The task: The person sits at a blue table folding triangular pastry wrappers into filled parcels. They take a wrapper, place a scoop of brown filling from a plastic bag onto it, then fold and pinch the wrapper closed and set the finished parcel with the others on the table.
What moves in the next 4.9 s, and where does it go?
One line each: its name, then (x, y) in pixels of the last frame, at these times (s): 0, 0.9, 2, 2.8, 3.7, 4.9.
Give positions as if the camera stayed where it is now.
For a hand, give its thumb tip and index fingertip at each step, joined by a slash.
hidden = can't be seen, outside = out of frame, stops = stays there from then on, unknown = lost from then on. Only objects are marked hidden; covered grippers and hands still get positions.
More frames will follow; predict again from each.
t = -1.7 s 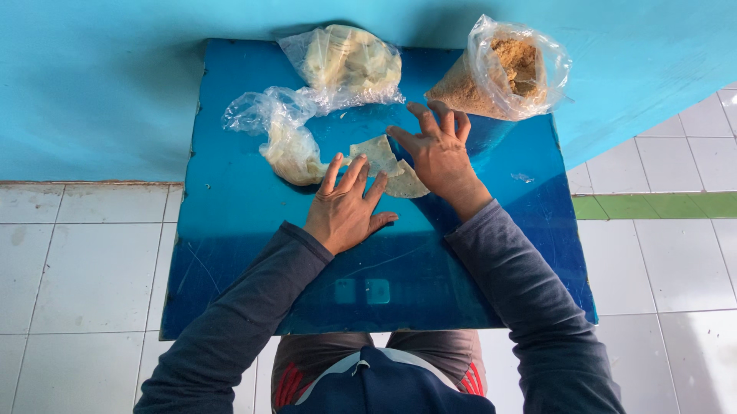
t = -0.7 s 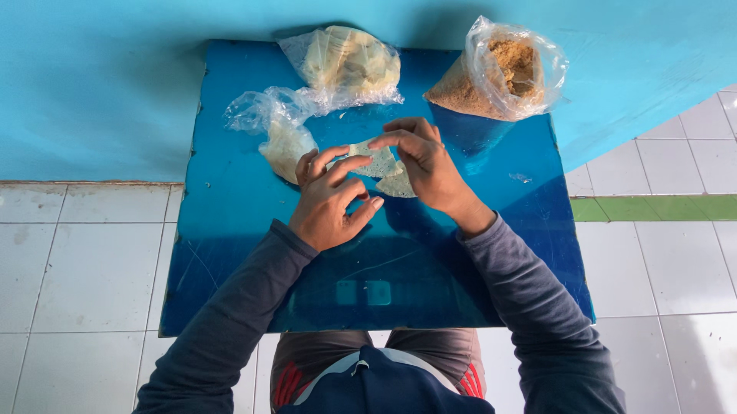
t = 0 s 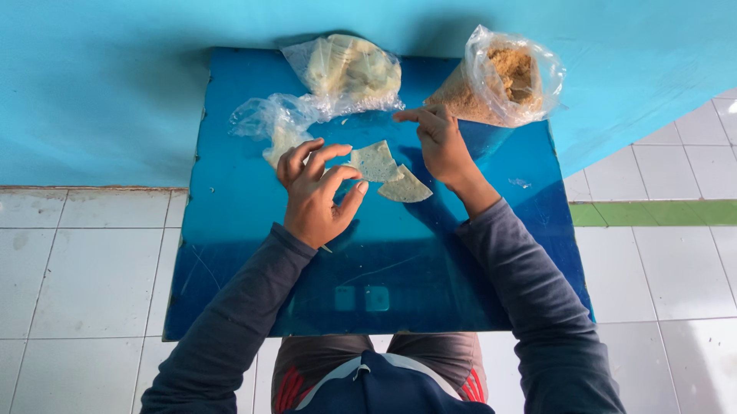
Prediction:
triangular pastry wrapper: (404, 186) (404, 186) (404, 186) hidden (398, 186) (399, 225)
left hand: (364, 183)/(355, 179) (309, 157)/(304, 145) (341, 170)/(328, 162) (332, 165)/(323, 164) (376, 193)/(377, 180) (381, 226)/(377, 205)
right hand: (417, 128)/(391, 111) (363, 167)/(339, 152) (363, 182)/(337, 166) (372, 191)/(352, 183) (414, 194)/(406, 173) (471, 192)/(477, 171)

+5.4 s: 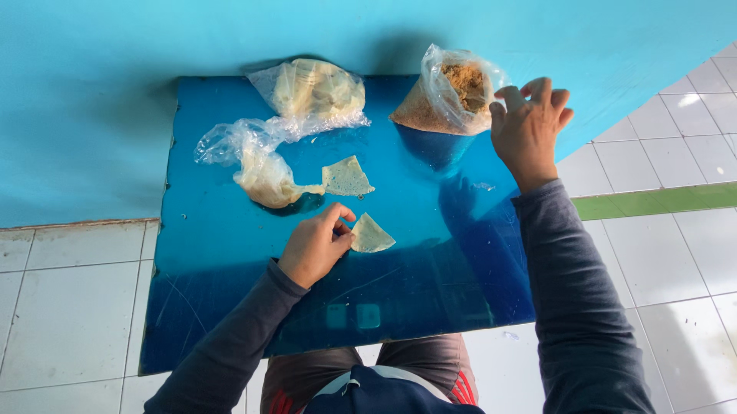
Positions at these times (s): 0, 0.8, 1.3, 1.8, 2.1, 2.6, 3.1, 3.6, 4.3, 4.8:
small clear plastic spoon: (488, 102) (489, 102) (499, 98) (386, 229) (380, 229) (379, 232) (402, 204) (482, 107) stops
right hand: (496, 107)/(498, 95) (503, 99)/(502, 96) (529, 109)/(524, 104) (409, 229)/(406, 223) (405, 231)/(402, 227) (406, 233)/(404, 228) (439, 210)/(432, 203) (508, 106)/(501, 92) (391, 246)/(388, 238) (389, 234)/(385, 225)

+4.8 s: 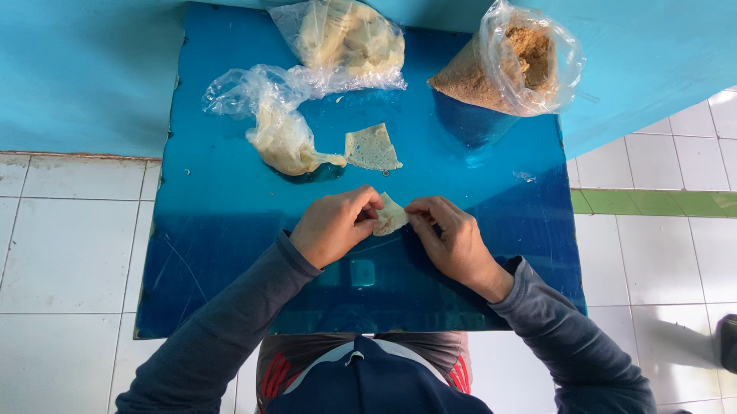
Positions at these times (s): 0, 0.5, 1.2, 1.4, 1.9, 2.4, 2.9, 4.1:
triangular pastry wrapper: (389, 216) (385, 217) (384, 207) (381, 208) (381, 206) (378, 204) (378, 201) (379, 195)
left hand: (378, 225)/(375, 207) (381, 226)/(378, 207) (378, 226)/(376, 215) (376, 217)/(374, 210) (378, 212)/(371, 204) (375, 216)/(367, 210) (373, 212)/(368, 208) (377, 199)/(373, 193)
right hand: (413, 218)/(410, 208) (393, 227)/(389, 212) (395, 226)/(390, 213) (391, 216)/(390, 207) (386, 224)/(384, 216) (387, 218)/(390, 211) (387, 215)/(387, 206) (381, 201)/(380, 185)

